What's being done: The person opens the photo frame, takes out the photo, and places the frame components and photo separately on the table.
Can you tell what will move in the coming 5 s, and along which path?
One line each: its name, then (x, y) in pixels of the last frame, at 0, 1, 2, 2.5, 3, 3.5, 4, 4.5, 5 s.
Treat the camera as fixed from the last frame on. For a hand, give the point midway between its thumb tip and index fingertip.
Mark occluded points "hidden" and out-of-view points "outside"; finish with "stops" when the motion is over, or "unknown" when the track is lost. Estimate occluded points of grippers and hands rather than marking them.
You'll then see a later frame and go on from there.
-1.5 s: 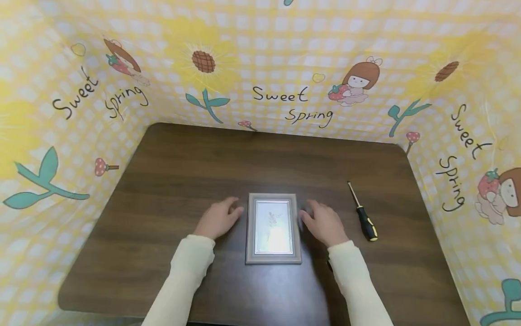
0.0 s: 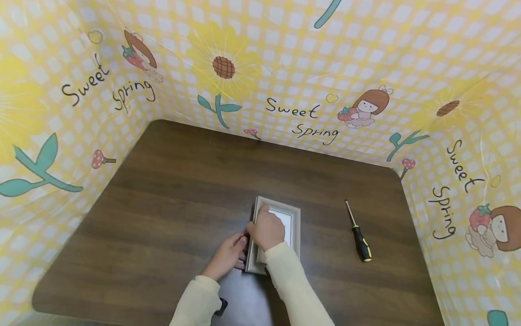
rectangular photo frame: (277, 235) (280, 213) (279, 203) (278, 201) (282, 204) (287, 208) (283, 214) (280, 218) (279, 218)
left hand: (241, 234) (265, 223) (267, 224) (266, 219) (260, 218) (260, 217) (256, 217) (252, 218) (251, 216)
right hand: (248, 219) (265, 201) (269, 203) (280, 197) (295, 200) (303, 206) (296, 217) stops

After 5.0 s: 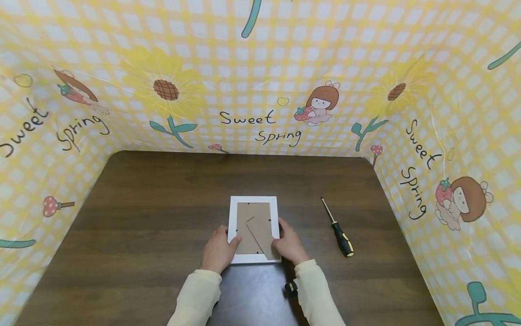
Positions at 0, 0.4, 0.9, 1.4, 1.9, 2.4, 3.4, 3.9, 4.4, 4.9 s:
black and yellow screwdriver: (337, 228) (335, 226) (332, 221) (281, 228) (275, 228) (274, 228) (272, 225) (258, 215) (246, 212) (241, 211)
right hand: (269, 228) (320, 218) (322, 227) (277, 228) (269, 229) (269, 228) (267, 225) (247, 208) (229, 204) (225, 204)

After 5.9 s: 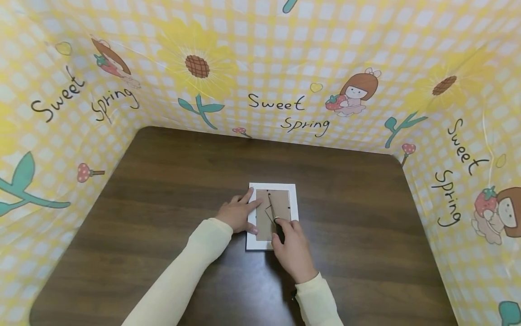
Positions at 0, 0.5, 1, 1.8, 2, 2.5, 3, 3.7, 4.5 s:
black and yellow screwdriver: (276, 225) (271, 224) (268, 219) (270, 198) (273, 192) (271, 187) (275, 191) (277, 190) (275, 185)
right hand: (266, 225) (261, 223) (256, 226) (265, 202) (270, 193) (263, 177) (270, 183) (273, 187) (269, 176)

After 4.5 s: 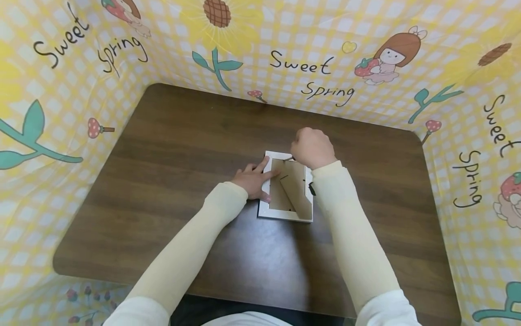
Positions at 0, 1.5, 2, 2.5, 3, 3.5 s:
black and yellow screwdriver: (294, 158) (300, 166) (295, 167) (292, 166) (313, 156) (284, 173)
right hand: (289, 148) (291, 138) (285, 138) (280, 139) (306, 137) (261, 169)

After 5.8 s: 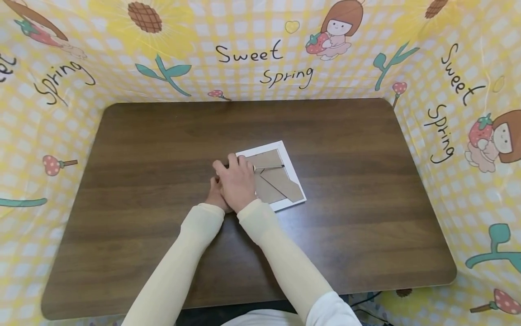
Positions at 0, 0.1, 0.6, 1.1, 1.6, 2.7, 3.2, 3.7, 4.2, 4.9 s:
rectangular photo frame: (269, 177) (269, 177) (269, 177) (269, 177) (269, 177) (269, 177) (267, 178) (267, 176) (267, 177) (256, 174)
black and yellow screwdriver: (255, 169) (260, 170) (258, 149) (282, 141) (329, 144) (354, 168) stops
left hand: (228, 188) (232, 185) (249, 181) (249, 181) (248, 181) (248, 182) (249, 182) (248, 182) (247, 183) (260, 181)
right hand: (213, 167) (216, 163) (239, 147) (263, 137) (329, 131) (296, 178) (284, 184) (283, 184) (282, 184) (270, 180)

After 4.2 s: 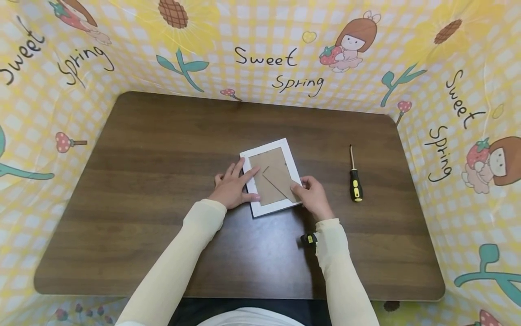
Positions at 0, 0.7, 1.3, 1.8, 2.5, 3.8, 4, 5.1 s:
rectangular photo frame: (271, 177) (262, 173) (264, 171) (261, 170) (250, 165) (257, 179) (262, 182) (272, 177)
left hand: (251, 181) (265, 180) (271, 189) (270, 194) (238, 173) (224, 186) (231, 190) (243, 182)
right hand: (285, 185) (275, 179) (274, 182) (270, 180) (251, 180) (268, 187) (274, 188) (285, 184)

